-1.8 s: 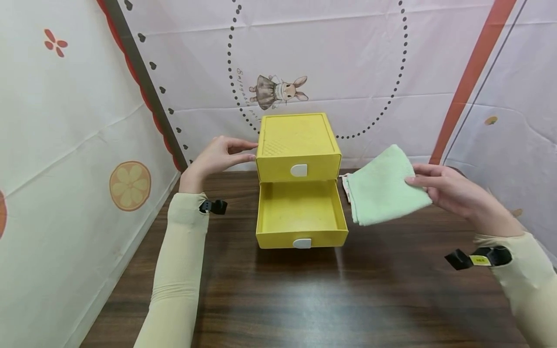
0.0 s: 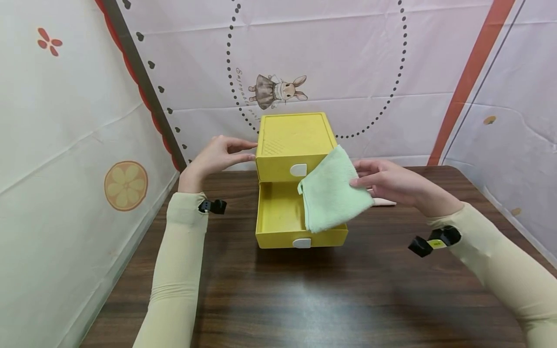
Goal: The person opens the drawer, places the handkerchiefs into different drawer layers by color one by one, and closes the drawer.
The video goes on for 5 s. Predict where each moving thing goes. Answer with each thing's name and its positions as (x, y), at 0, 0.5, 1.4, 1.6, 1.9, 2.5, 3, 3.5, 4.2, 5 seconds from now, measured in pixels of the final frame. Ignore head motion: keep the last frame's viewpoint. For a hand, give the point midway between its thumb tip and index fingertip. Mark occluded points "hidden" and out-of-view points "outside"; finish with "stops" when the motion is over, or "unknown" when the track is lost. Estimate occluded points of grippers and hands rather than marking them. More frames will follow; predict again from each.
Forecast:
light green handkerchief: (332, 192) (322, 195) (314, 198) (311, 200) (308, 201) (304, 204) (307, 205) (308, 205) (303, 206) (300, 210)
right hand: (343, 179) (330, 180) (318, 185) (316, 186) (312, 187) (309, 192) (310, 189) (319, 192) (321, 200) (318, 207)

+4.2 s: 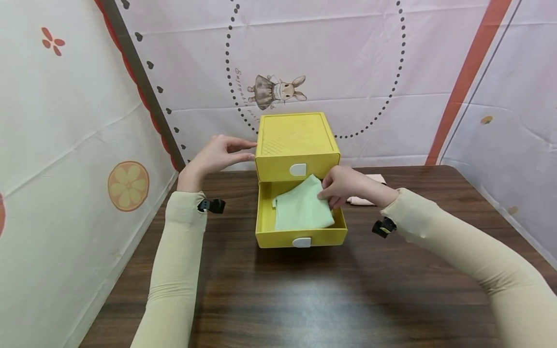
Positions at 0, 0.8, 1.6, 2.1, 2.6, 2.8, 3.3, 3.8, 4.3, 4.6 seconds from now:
right hand: (320, 200) (318, 207) (318, 205) (321, 202) (320, 194) (321, 194) (323, 197) (327, 208) (326, 221) (325, 228)

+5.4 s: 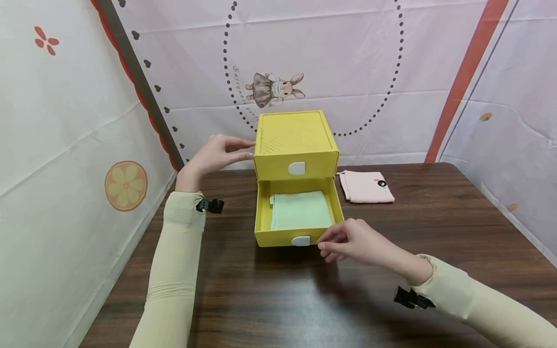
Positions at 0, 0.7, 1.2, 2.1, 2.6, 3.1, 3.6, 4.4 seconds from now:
yellow drawer with white handle: (300, 233) (300, 233) (300, 233) (300, 222) (299, 216) (299, 211) (299, 206) (298, 199)
right hand: (315, 250) (306, 258) (304, 254) (302, 242) (300, 234) (299, 227) (300, 220) (299, 209)

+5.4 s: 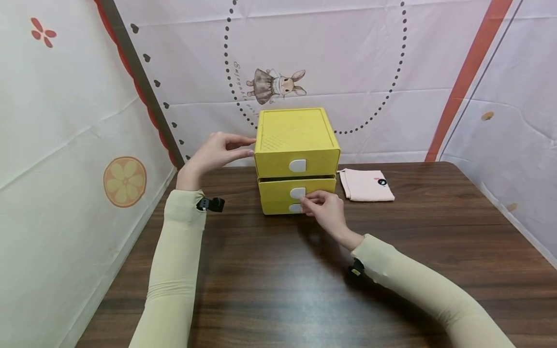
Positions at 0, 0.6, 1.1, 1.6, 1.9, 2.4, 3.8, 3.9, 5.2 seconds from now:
right hand: (298, 198) (298, 195) (298, 194) (297, 194) (297, 195) (298, 203) (298, 214) (298, 214) (300, 227)

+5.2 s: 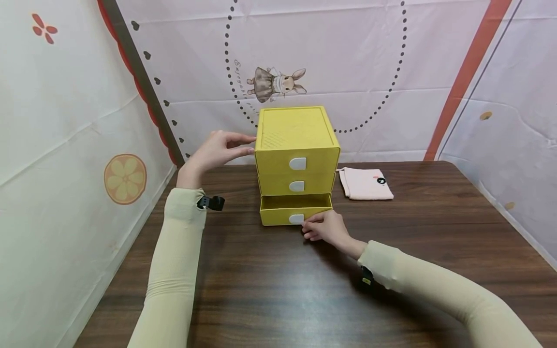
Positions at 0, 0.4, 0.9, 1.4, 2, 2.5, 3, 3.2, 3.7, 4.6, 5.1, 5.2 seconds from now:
yellow drawer with white handle: (296, 213) (296, 216) (297, 220) (297, 224) (298, 227) (298, 231) (300, 234) stops
right hand: (300, 225) (300, 230) (301, 236) (302, 242) (302, 248) (303, 254) (306, 259) (306, 263) (306, 266) (329, 271) (346, 252) (348, 246)

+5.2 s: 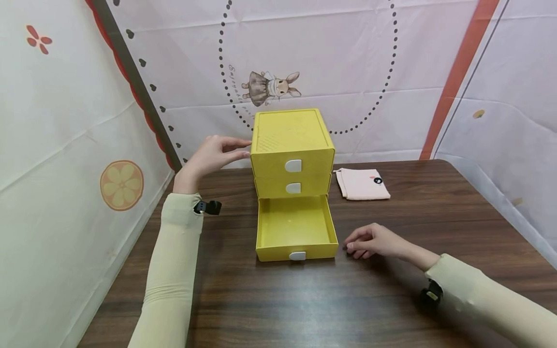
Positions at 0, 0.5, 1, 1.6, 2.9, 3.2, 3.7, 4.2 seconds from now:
right hand: (345, 247) (351, 219) (358, 201) (368, 186) (382, 180) (380, 182) stops

